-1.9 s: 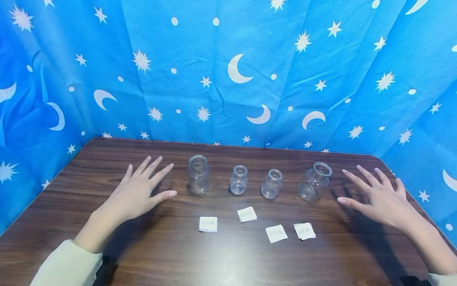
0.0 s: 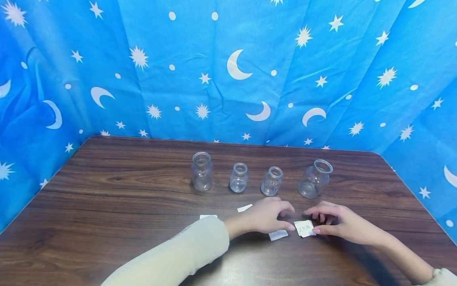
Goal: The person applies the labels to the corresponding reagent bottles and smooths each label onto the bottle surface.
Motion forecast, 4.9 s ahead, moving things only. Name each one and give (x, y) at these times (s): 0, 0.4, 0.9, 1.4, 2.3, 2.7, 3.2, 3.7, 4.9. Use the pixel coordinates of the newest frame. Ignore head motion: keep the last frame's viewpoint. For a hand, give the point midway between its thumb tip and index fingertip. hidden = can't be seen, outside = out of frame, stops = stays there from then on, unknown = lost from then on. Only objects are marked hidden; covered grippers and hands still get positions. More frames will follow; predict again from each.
white handwritten label: (304, 228) (305, 228) (304, 228) (306, 231) (308, 224) (304, 215) (303, 215) (304, 208) (305, 217)
left hand: (297, 220) (303, 224) (303, 227) (300, 229) (299, 221) (297, 211) (294, 211) (298, 203) (306, 214)
right hand: (311, 222) (309, 223) (310, 225) (312, 228) (317, 218) (316, 213) (316, 214) (316, 209) (310, 215)

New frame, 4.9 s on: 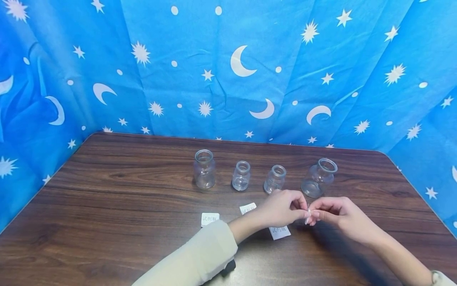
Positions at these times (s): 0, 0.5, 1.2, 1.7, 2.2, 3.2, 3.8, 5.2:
white handwritten label: (308, 215) (306, 214) (284, 199) (283, 199) (285, 197) (302, 205) (303, 211) (315, 200)
white label backing paper: hidden (310, 217) (322, 225) (315, 219) (319, 214) hidden hidden (320, 219)
left hand: (309, 212) (304, 209) (284, 199) (282, 200) (286, 198) (303, 206) (306, 209) (308, 196)
right hand: (314, 214) (318, 214) (332, 223) (327, 221) (327, 213) (309, 211) (308, 214) (322, 203)

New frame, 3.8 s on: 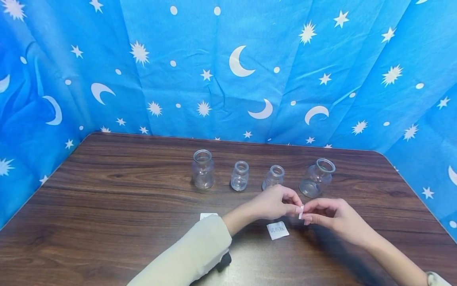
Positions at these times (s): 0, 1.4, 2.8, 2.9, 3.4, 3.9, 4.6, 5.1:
white handwritten label: (301, 211) (313, 201) (319, 194) stops
left hand: (304, 210) (306, 197) (314, 191) (314, 190) (314, 189) (314, 188) (313, 176) (315, 176)
right hand: (307, 214) (320, 204) (327, 196) (328, 195) (327, 192) (328, 191) (330, 188) (331, 183)

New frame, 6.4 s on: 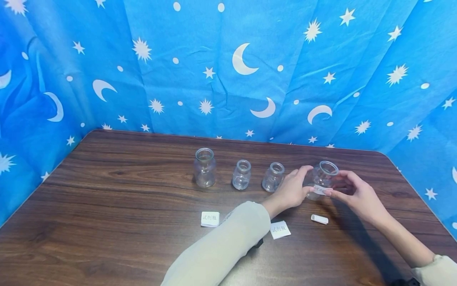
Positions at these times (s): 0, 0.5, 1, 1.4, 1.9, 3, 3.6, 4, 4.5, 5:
left hand: (316, 177) (316, 177) (316, 177) (316, 177) (315, 178) (319, 181) (321, 180) (313, 182) (283, 216) (276, 227)
right hand: (332, 184) (330, 185) (328, 186) (331, 186) (333, 182) (330, 185) (331, 186) (331, 184) (325, 206) (288, 225)

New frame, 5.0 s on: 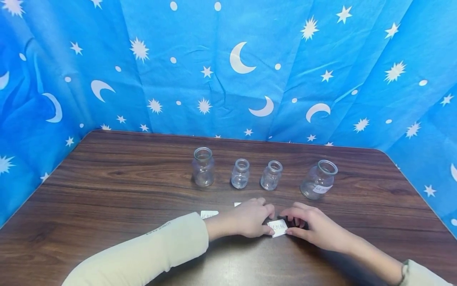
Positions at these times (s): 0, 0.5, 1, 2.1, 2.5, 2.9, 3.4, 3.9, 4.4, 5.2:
white handwritten label: (277, 228) (279, 229) (281, 233) (276, 210) (277, 214) (282, 208) (297, 217) (299, 210) (295, 210) (285, 201)
white label backing paper: hidden hidden hidden hidden hidden (279, 213) (268, 211) (270, 218) (279, 221) (279, 221)
left hand: (275, 226) (274, 227) (274, 230) (270, 207) (278, 212) (274, 212) (260, 207) (266, 214) (272, 209) (281, 204)
right hand: (286, 224) (286, 228) (288, 229) (291, 208) (282, 215) (288, 216) (308, 220) (306, 215) (301, 215) (290, 208)

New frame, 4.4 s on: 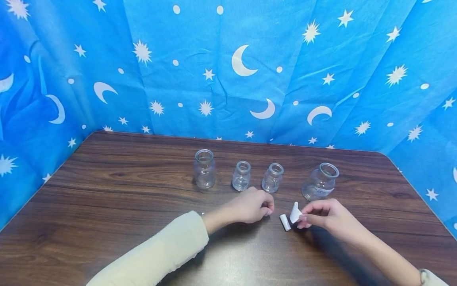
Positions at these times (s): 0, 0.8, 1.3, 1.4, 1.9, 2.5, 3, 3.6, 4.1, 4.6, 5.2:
white handwritten label: (296, 213) (286, 204) (282, 203) (281, 203) (281, 200) (280, 191) stops
left hand: (273, 212) (283, 206) (282, 207) (282, 206) (278, 201) (275, 191) (273, 192) (273, 191) (273, 189) (273, 186) (274, 181)
right hand: (302, 218) (291, 210) (287, 206) (287, 206) (288, 203) (286, 195) (284, 193) (285, 191) (285, 190) (286, 190) (285, 183)

